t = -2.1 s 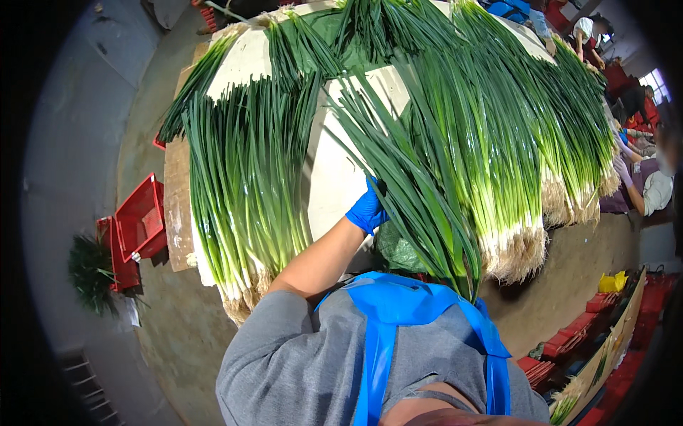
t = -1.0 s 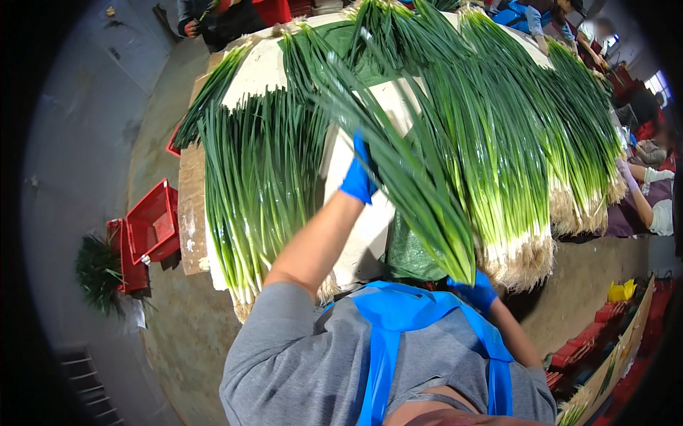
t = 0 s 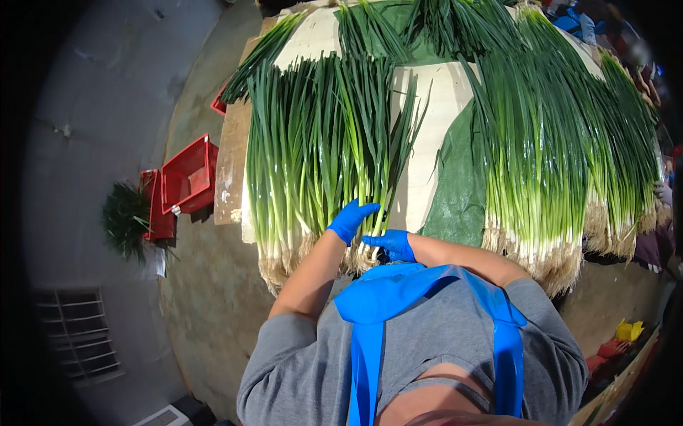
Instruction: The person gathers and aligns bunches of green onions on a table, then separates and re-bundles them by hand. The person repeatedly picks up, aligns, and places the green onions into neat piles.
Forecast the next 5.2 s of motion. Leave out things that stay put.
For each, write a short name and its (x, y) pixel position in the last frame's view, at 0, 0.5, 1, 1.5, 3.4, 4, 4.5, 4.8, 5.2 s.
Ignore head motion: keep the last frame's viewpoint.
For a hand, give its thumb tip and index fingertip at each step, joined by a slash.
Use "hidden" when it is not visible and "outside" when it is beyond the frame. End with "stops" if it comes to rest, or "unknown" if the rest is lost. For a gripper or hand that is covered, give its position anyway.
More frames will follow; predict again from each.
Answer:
bunch of green onions: (375, 162) (377, 146) hidden hidden hidden hidden hidden hidden hidden
left hand: (378, 206)/(376, 199) (393, 196)/(411, 177) (364, 191)/(373, 170) (426, 207)/(427, 181) (500, 259)/(506, 246) (490, 222)/(482, 209) (485, 217)/(487, 212) (499, 239)/(503, 231) (478, 233)/(483, 213)
right hand: (363, 240)/(362, 248) (348, 231)/(350, 242) (553, 204)/(533, 212) (508, 186)/(457, 168) (568, 218)/(517, 173) (483, 151)/(477, 144) (481, 157)/(471, 154) (490, 160)/(471, 158) (519, 201)/(534, 181)

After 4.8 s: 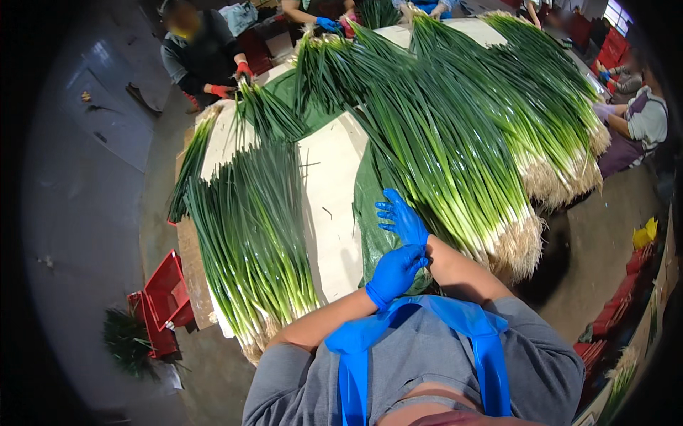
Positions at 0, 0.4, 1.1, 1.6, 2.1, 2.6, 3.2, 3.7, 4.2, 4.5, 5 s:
bunch of green onions: hidden hidden (428, 185) (355, 184) (357, 214) (365, 204) (396, 230) (323, 196) (283, 249) hidden hidden
left hand: (424, 262)/(426, 254) (408, 264)/(407, 245) (433, 248)/(432, 236) (374, 229)/(378, 222) (365, 247)/(371, 241) (387, 239)/(396, 236) (362, 218)/(376, 209) (234, 161)/(258, 144) (278, 283)/(272, 276) (293, 278)/(284, 250) (343, 266)/(342, 239)
right hand: (395, 195)/(383, 199) (436, 218)/(445, 192) (455, 241)/(469, 212) (392, 255)/(393, 239) (395, 256)/(383, 260) (396, 264)/(389, 264) (485, 308)/(478, 307) (407, 277)/(401, 266) (292, 319)/(299, 329) (294, 314)/(299, 313) (437, 249)/(444, 222)

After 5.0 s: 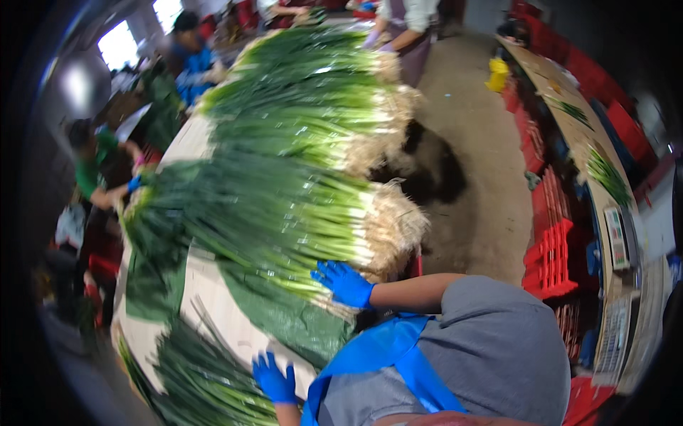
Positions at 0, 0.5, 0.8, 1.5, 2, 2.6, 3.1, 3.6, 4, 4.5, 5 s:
bunch of green onions: hidden (271, 270) (258, 277) (269, 302) (268, 303) (265, 300) (274, 287) (283, 282) (278, 296) (263, 317) (267, 327)
left hand: (293, 368)/(270, 353) (318, 300)/(318, 292) (309, 293)/(305, 284) (305, 325)/(306, 318) (309, 334)/(305, 321) (307, 320)/(304, 311) (287, 304)/(289, 295) (286, 313)/(285, 303) (315, 312)/(311, 302) (304, 319)/(304, 305) (292, 329)/(291, 308)
right hand: (334, 293)/(316, 272) (330, 297)/(327, 271) (324, 319)/(309, 291) (317, 326)/(312, 326) (315, 320)/(312, 316) (315, 326)/(317, 323) (352, 305)/(342, 303) (369, 311)/(362, 307) (332, 308)/(330, 300) (317, 285)/(310, 269) (344, 330)/(341, 326)

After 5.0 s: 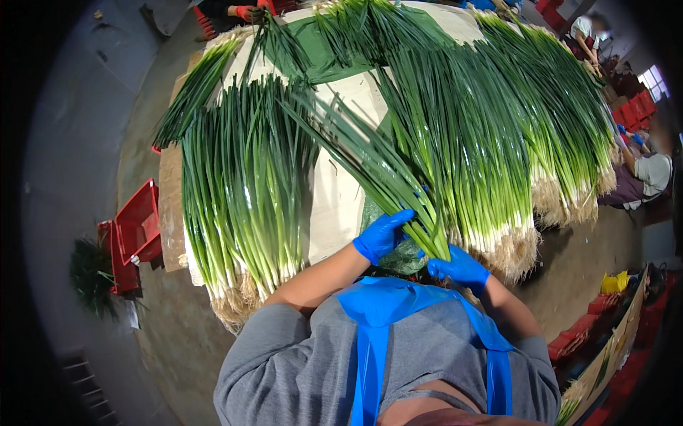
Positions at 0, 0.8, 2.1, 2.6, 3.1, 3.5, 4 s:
bunch of green onions: (391, 186) (365, 190) (391, 180) (395, 177) (401, 207) (402, 218) (421, 229)
left hand: (413, 215)/(424, 202) (386, 205)/(399, 205) (425, 226)/(431, 211) (407, 211)/(414, 190) (271, 173)/(276, 162) (273, 145)/(274, 130) (310, 155)/(317, 149)
right hand: (430, 264)/(424, 257) (403, 242)/(392, 242) (513, 274)/(513, 273) (434, 253)/(432, 244) (458, 280)/(461, 273) (477, 284)/(476, 272) (474, 295)/(476, 287)

